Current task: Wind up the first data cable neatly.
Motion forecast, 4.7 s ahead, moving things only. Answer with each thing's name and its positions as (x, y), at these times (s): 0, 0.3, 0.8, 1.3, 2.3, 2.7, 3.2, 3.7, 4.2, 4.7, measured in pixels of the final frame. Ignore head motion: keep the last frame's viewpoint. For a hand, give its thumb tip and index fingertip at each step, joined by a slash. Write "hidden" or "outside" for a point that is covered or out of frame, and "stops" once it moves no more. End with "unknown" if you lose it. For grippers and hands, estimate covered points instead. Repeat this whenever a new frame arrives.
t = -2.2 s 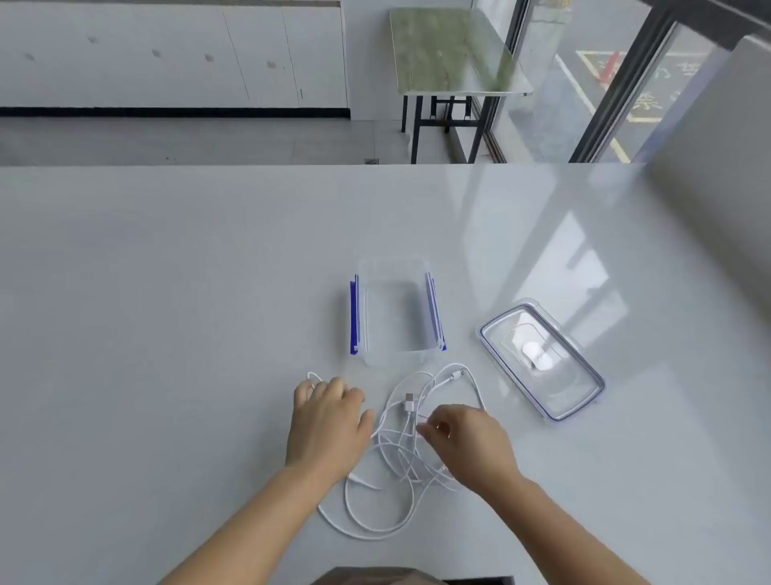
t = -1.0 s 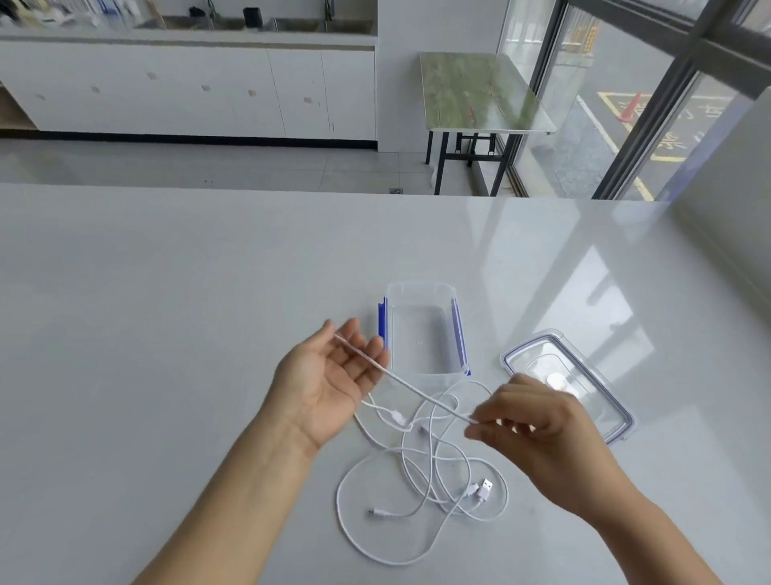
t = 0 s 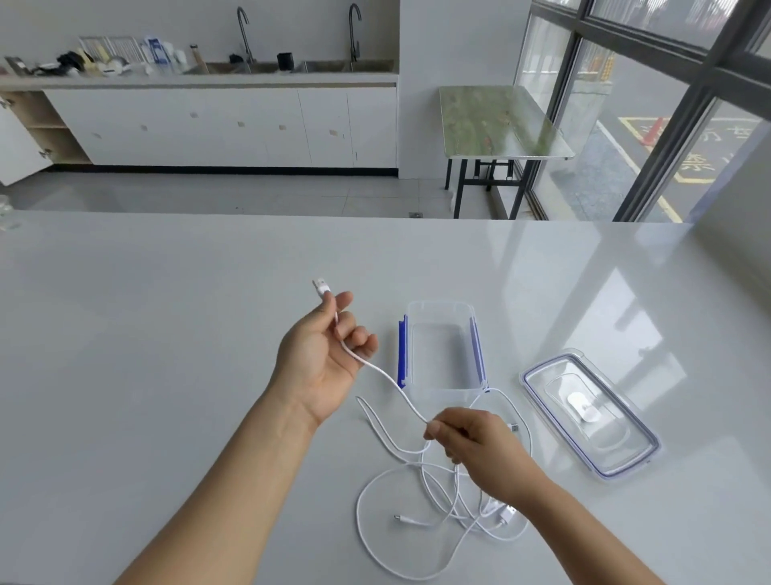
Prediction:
white USB data cable: (416, 413) (410, 417) (394, 388) (382, 376) (393, 355) (380, 346) (406, 372) (387, 336) (390, 317) (383, 327)
left hand: (334, 293)/(352, 298) (379, 316)/(402, 336) (401, 345)/(425, 352) (354, 308)/(399, 300) (385, 328)/(415, 324) (317, 280)/(395, 290) (355, 274)/(454, 346) (349, 281)/(424, 317) (389, 294)/(396, 274) (368, 306)/(378, 286)
right hand: (431, 425)/(431, 445) (428, 430)/(438, 453) (423, 339)/(415, 355) (397, 415)/(406, 434) (411, 348)/(410, 356) (413, 407)/(402, 403) (428, 357)/(450, 373) (389, 328)/(387, 327) (426, 347)/(405, 311) (380, 362)/(403, 331)

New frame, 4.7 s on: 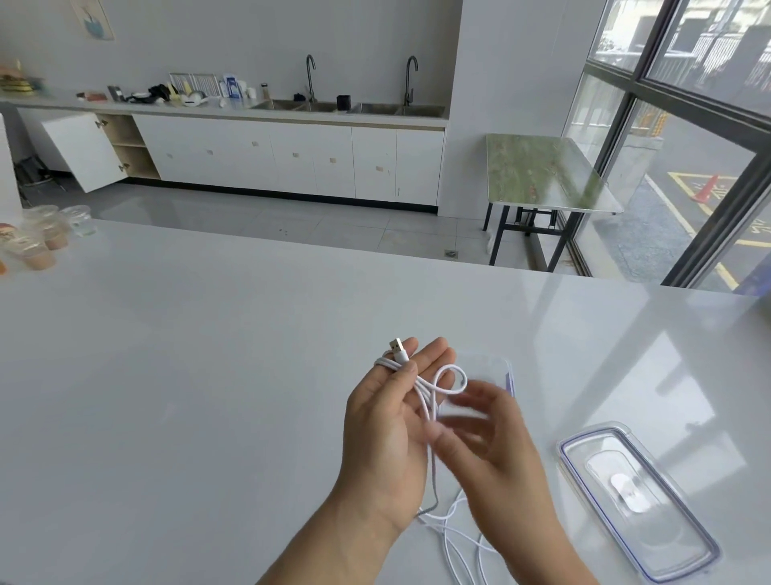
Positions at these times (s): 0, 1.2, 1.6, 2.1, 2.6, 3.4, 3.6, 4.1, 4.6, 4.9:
white USB data cable: (428, 388) (458, 469) (431, 408) (423, 378) (435, 401) (457, 387) (459, 387) (482, 385) (478, 375) (476, 371)
left hand: (414, 365)/(426, 344) (420, 358)/(504, 457) (368, 340)/(461, 369) (363, 314)/(442, 321) (438, 351)/(468, 350) (491, 396)/(501, 386) (495, 396)/(485, 392) (465, 374)/(484, 362) (455, 367)/(469, 362) (453, 363)/(466, 360)
right hand: (423, 427)/(447, 395) (453, 396)/(469, 399) (471, 371)/(469, 378) (438, 463)/(440, 461) (454, 412)/(448, 404) (474, 394)/(472, 370) (472, 388)/(471, 370) (504, 377)/(501, 369) (543, 384)/(534, 373) (554, 396)/(542, 383)

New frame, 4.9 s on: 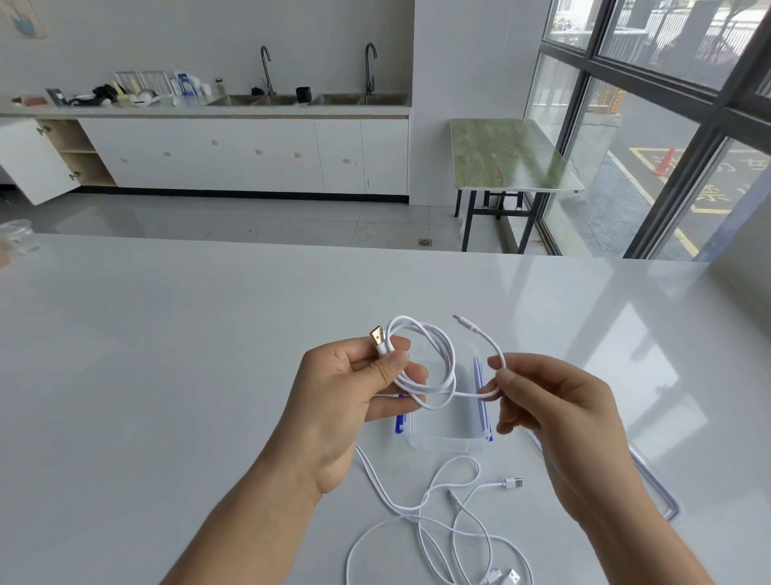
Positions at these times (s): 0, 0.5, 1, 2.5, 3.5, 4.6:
white USB data cable: (423, 362) (428, 370) (434, 390) (442, 409) (439, 398) (436, 397)
left hand: (398, 356)/(411, 351) (405, 364)/(422, 349) (418, 386)/(446, 366) (431, 402)/(453, 389) (415, 392)/(431, 382) (414, 391)/(426, 379)
right hand: (502, 380)/(488, 368) (470, 392)/(462, 394) (438, 389)/(411, 382) (441, 383)/(445, 344) (486, 364)/(485, 360) (492, 410)/(476, 384)

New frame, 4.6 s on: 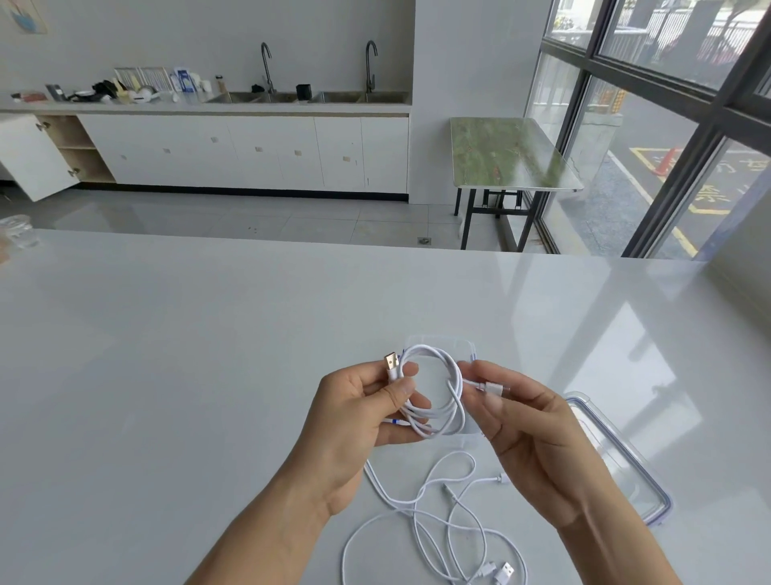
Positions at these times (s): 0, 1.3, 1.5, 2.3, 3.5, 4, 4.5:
white USB data cable: (430, 391) (425, 401) (426, 404) (423, 429) (423, 413) (424, 420) (428, 413)
left hand: (408, 384)/(420, 373) (408, 387)/(423, 390) (410, 394)/(428, 394) (408, 413)/(425, 416) (409, 398)/(416, 372) (407, 401)/(422, 381) (410, 397)/(427, 379)
right hand: (485, 403)/(470, 378) (451, 386)/(448, 387) (449, 383)/(451, 385) (438, 380)/(429, 379) (445, 391)/(435, 374) (440, 363)/(433, 372) (439, 373)/(425, 361)

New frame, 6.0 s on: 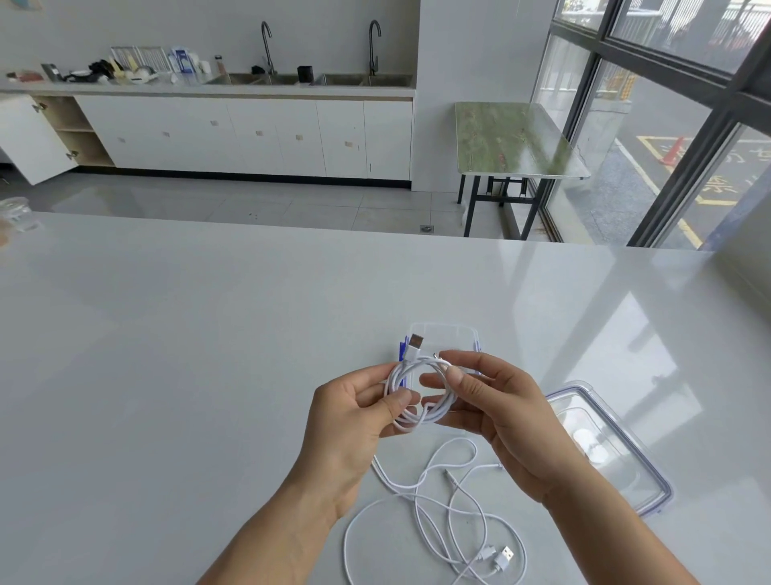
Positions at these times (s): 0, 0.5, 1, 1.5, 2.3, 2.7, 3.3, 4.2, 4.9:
white USB data cable: (419, 390) (393, 394) (351, 412) (355, 411) (374, 400) (375, 405) (353, 422) (343, 381) (356, 406)
left hand: (408, 398)/(411, 366) (379, 396)/(382, 380) (335, 402)/(337, 399) (346, 403)/(349, 402) (357, 393)/(365, 389) (355, 404)/(370, 391) (337, 414)/(349, 404) (325, 385)/(331, 375) (343, 391)/(355, 374)
right hand: (452, 377)/(437, 360) (417, 396)/(411, 385) (375, 383)/(366, 389) (374, 378)/(368, 381) (403, 381)/(385, 374) (399, 409)/(385, 385) (374, 392)/(359, 401) (406, 409)/(409, 389) (366, 373)/(352, 368)

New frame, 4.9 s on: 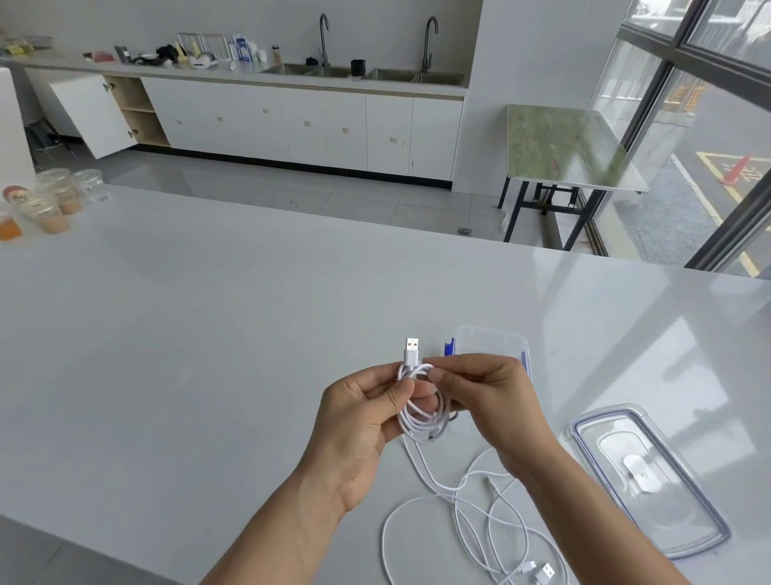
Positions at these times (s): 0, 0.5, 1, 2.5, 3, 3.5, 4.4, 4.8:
white USB data cable: (423, 402) (432, 379) (403, 360) (429, 377) (437, 390) (448, 393) (440, 397) (440, 392)
left hand: (412, 385)/(426, 371) (411, 365)/(421, 355) (384, 355)/(388, 342) (407, 376)/(413, 363) (422, 378)/(426, 364) (435, 379)/(445, 364) (429, 385)/(441, 372) (427, 384)/(440, 374)
right hand: (433, 371)/(420, 364) (474, 377)/(447, 380) (473, 410)/(455, 395) (502, 366)/(524, 350) (462, 384)/(462, 388) (456, 371)/(463, 369) (464, 368)/(438, 367) (461, 358)/(449, 352)

